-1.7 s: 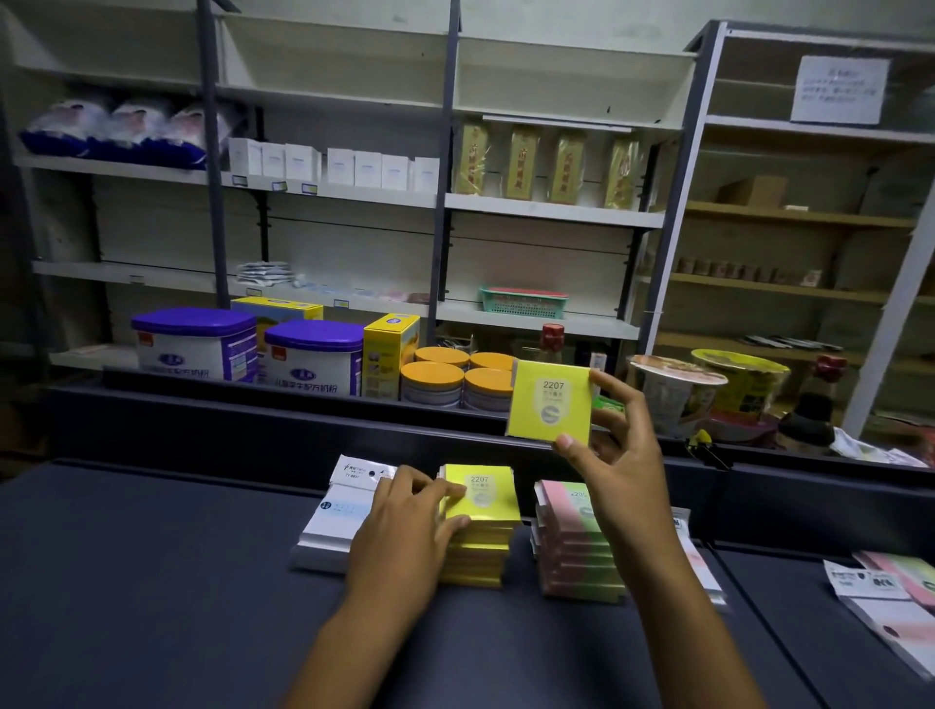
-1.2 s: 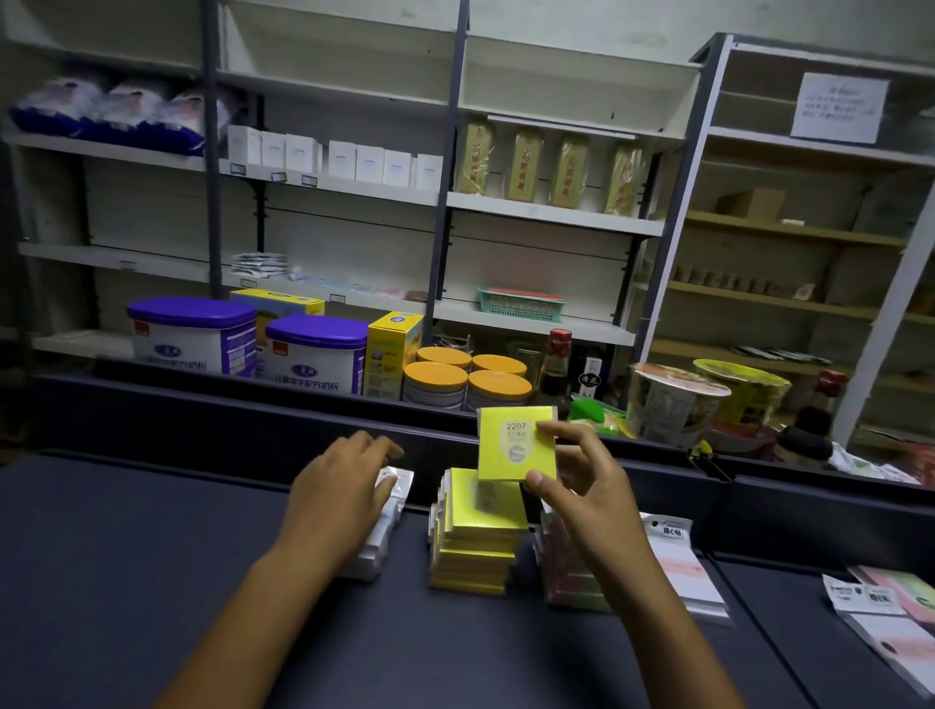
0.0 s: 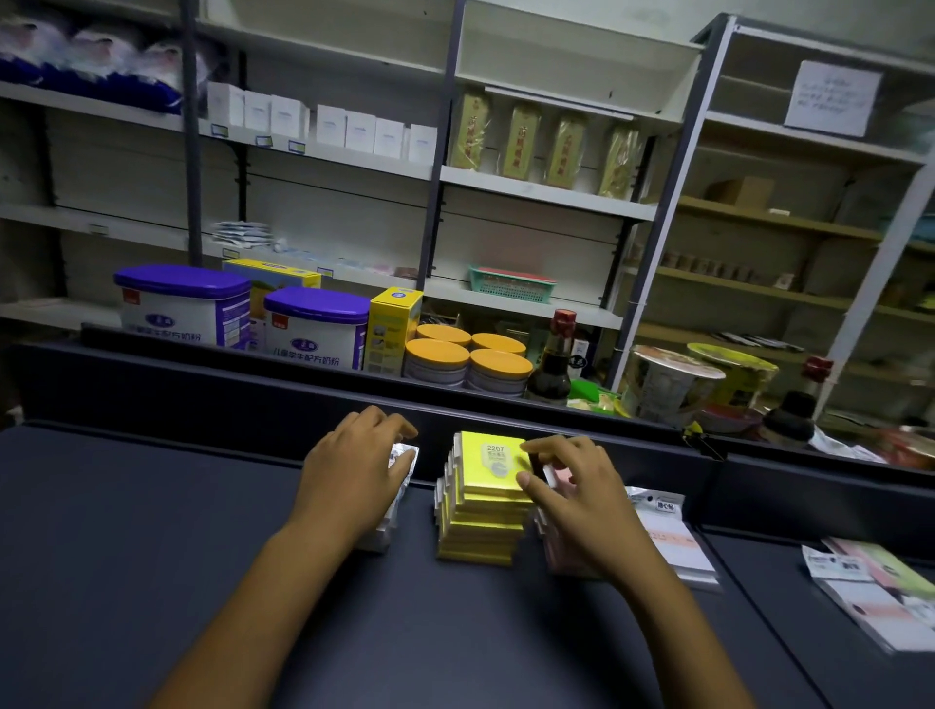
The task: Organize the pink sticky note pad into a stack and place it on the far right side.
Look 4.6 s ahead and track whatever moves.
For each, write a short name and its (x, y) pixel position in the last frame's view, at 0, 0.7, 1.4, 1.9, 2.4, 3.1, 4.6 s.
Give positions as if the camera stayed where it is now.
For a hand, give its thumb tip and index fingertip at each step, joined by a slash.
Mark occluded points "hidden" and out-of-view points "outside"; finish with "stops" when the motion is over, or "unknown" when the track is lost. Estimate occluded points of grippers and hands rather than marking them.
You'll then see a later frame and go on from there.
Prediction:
pink and green sticky note pad: (881, 566) (881, 566) (881, 566) (881, 566) (881, 566) (877, 564) (914, 545)
white note pack with pink band: (872, 604) (872, 604) (872, 604) (872, 604) (866, 605) (874, 546) (890, 518)
left hand: (413, 442)/(415, 422) (705, 532)/(689, 501) outside outside (929, 622)/(839, 559) (922, 608)/(883, 526) (921, 576)/(903, 487)
right hand: (520, 473)/(519, 450) (840, 623)/(839, 569) outside outside outside (926, 564)/(912, 540) outside

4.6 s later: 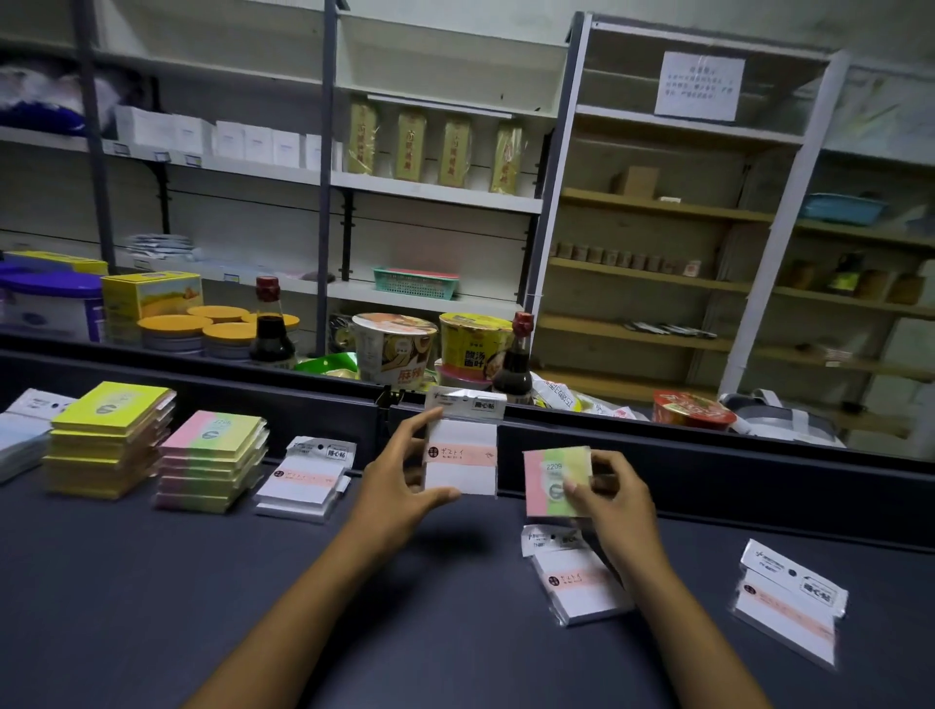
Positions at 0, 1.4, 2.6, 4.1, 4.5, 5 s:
pink and green sticky note pad: (558, 482) (316, 423) (391, 404) (231, 416) (246, 428) (228, 421)
white note pack with pink band: (463, 444) (108, 427) (307, 467) hidden (310, 470) (310, 470)
left hand: (462, 494)/(446, 410) (115, 488)/(85, 377) (264, 481)/(287, 472) (61, 410)/(60, 384) (84, 404)/(89, 381) (224, 434)/(233, 410)
right hand: (566, 484)/(575, 462) (312, 441)/(341, 381) (389, 416)/(408, 365) (209, 412)/(214, 392) (227, 424)/(224, 414) (347, 488)/(366, 457)

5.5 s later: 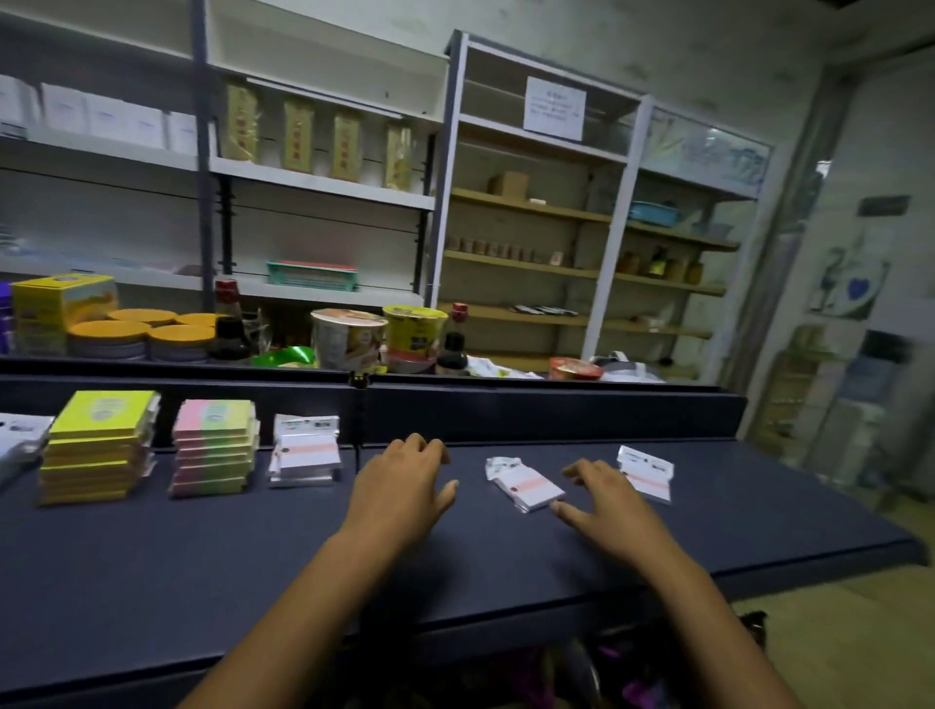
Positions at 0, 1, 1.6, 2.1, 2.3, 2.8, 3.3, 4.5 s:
white note pack with pink band: (526, 484) (534, 488) (526, 485) (537, 443) (534, 436) (547, 448) (537, 441) (225, 461)
white note pack with pink band: (646, 475) (646, 475) (646, 475) (646, 475) (633, 474) (635, 477) (636, 471) (414, 443)
left hand: (461, 472)/(449, 446) (535, 461)/(518, 448) (543, 501)/(508, 467) (539, 477)/(532, 419) (540, 471)/(528, 413) (551, 479)/(543, 420) (539, 474)/(533, 415) (209, 512)/(199, 464)
right hand: (552, 501)/(562, 471) (582, 464)/(583, 446) (585, 466)/(584, 450) (604, 474)/(603, 460) (636, 478)/(636, 462) (645, 496)/(659, 473) (645, 503)/(664, 462) (412, 489)/(421, 445)

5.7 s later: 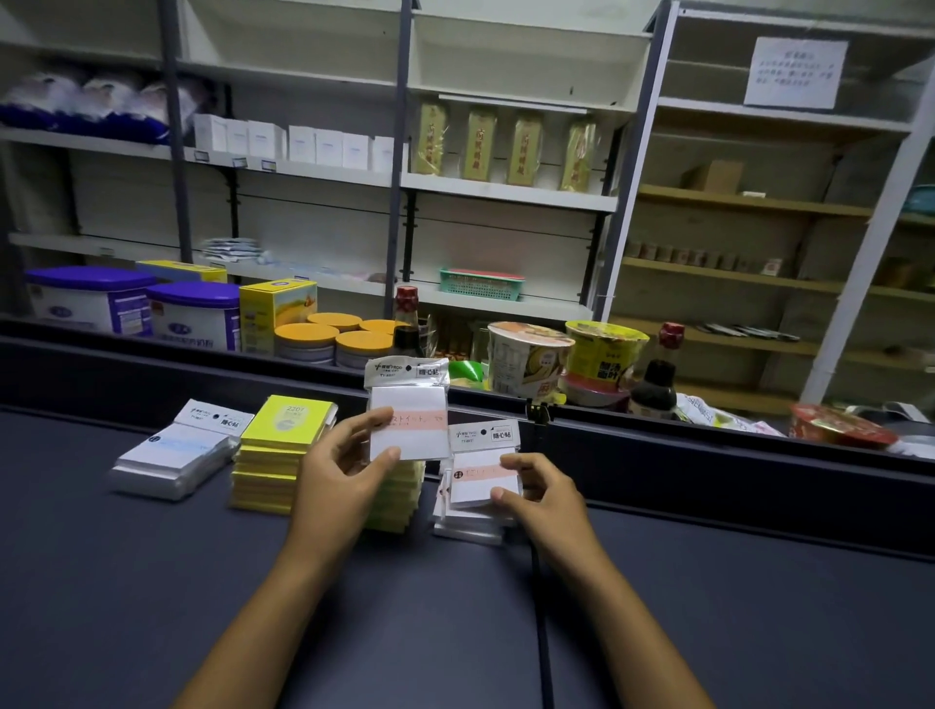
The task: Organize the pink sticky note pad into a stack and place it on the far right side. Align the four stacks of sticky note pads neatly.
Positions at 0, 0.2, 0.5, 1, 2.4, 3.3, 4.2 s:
white note pack with pink band: (409, 412) (407, 417) (415, 424) (486, 456) (475, 474) stops
left hand: (396, 449)/(390, 409) (395, 455)/(391, 415) (402, 460)/(403, 421) (479, 467)/(478, 435) (389, 516)/(384, 487) (61, 492)/(70, 491) (149, 446)/(151, 432)
right hand: (492, 492)/(498, 464) (487, 496)/(487, 473) (488, 497)/(487, 477) (532, 482)/(545, 457) (500, 512)/(522, 480) (187, 506)/(240, 468) (169, 442)/(211, 424)

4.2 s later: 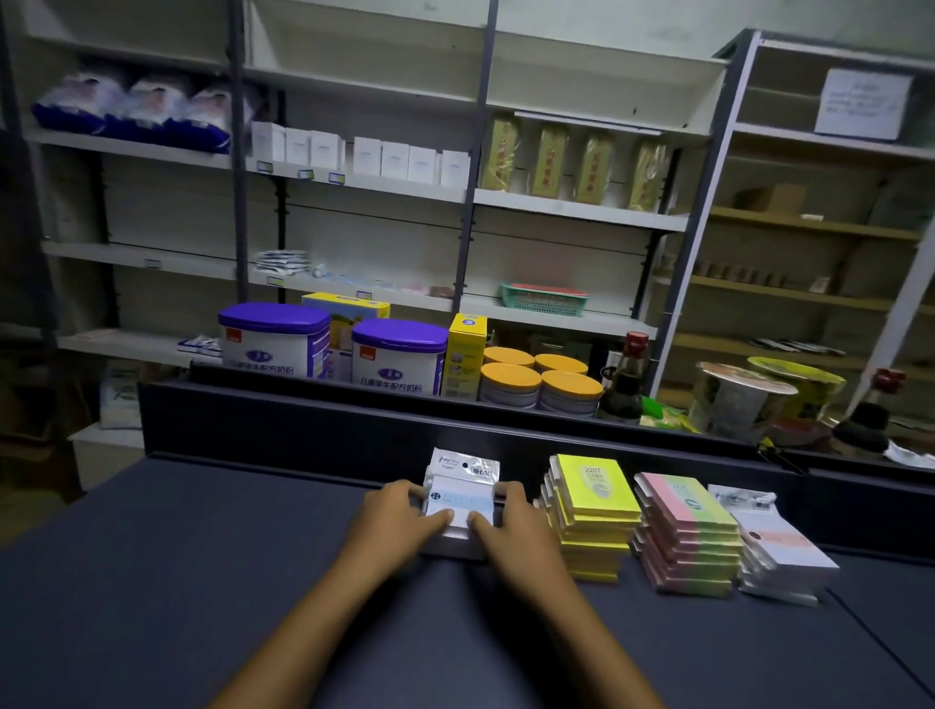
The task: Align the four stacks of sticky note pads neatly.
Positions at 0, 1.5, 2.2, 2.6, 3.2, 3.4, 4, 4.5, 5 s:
stack of white note packs with blue bands: (459, 506) (462, 481) (459, 503) (458, 502) (459, 495) (463, 471) (453, 503) (454, 507) (454, 493)
left hand: (449, 513)/(427, 495) (445, 519)/(430, 462) (428, 506)/(434, 457) (427, 509)/(423, 454) (429, 501)/(430, 453) (428, 487)/(426, 462) (427, 536)/(425, 497) (432, 525)/(423, 497) (431, 506)/(425, 499)
right hand: (473, 510)/(492, 485) (455, 528)/(470, 480) (468, 526)/(481, 473) (468, 528)/(473, 473) (466, 519)/(480, 461) (472, 493)/(496, 456) (464, 530)/(465, 483) (468, 536)/(476, 498) (468, 523)/(474, 487)

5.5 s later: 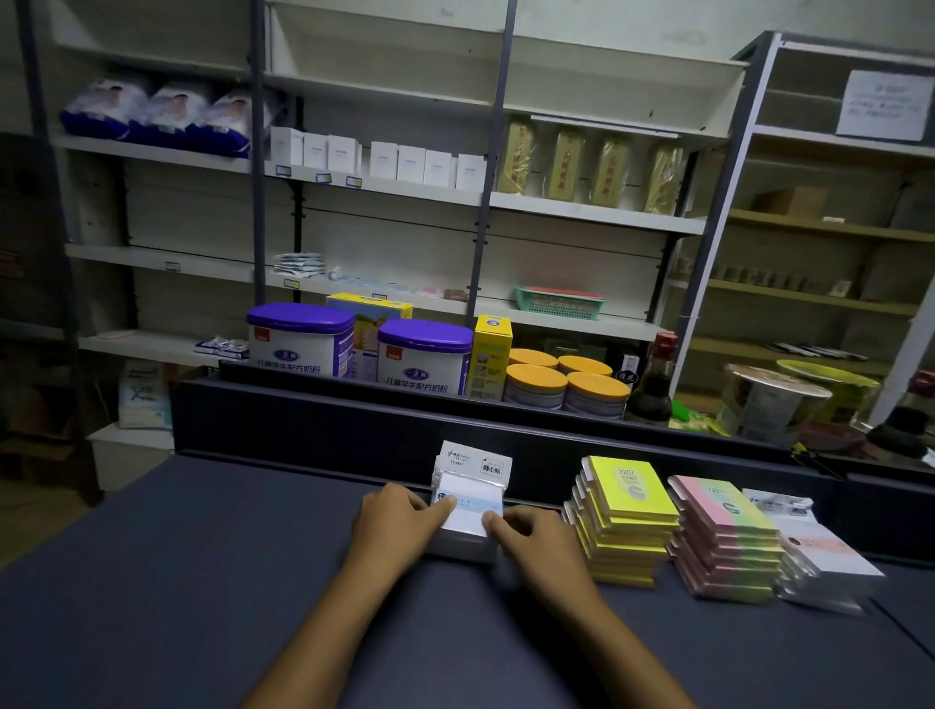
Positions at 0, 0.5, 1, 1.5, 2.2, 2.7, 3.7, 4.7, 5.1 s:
yellow sticky note pad: (631, 487) (631, 487) (631, 487) (631, 491) (612, 553) (606, 544) (601, 547) stops
stack of yellow sticky note pads: (621, 522) (621, 522) (621, 522) (622, 525) (607, 529) (605, 526) (600, 526) stops
left hand: (454, 495)/(422, 541) (443, 473)/(426, 496) (599, 472)/(573, 498) (610, 491)/(593, 529) (599, 566)/(569, 483) (582, 530)/(605, 509) (603, 548)/(562, 476) (600, 544)/(575, 477) (604, 551)/(568, 482)
right hand: (488, 511)/(486, 514) (498, 494)/(500, 503) (659, 465)/(671, 438) (631, 494)/(621, 500) (618, 583)/(621, 489) (611, 559)/(611, 500) (603, 557)/(619, 487) (609, 550)/(612, 484) (605, 568)/(619, 485)

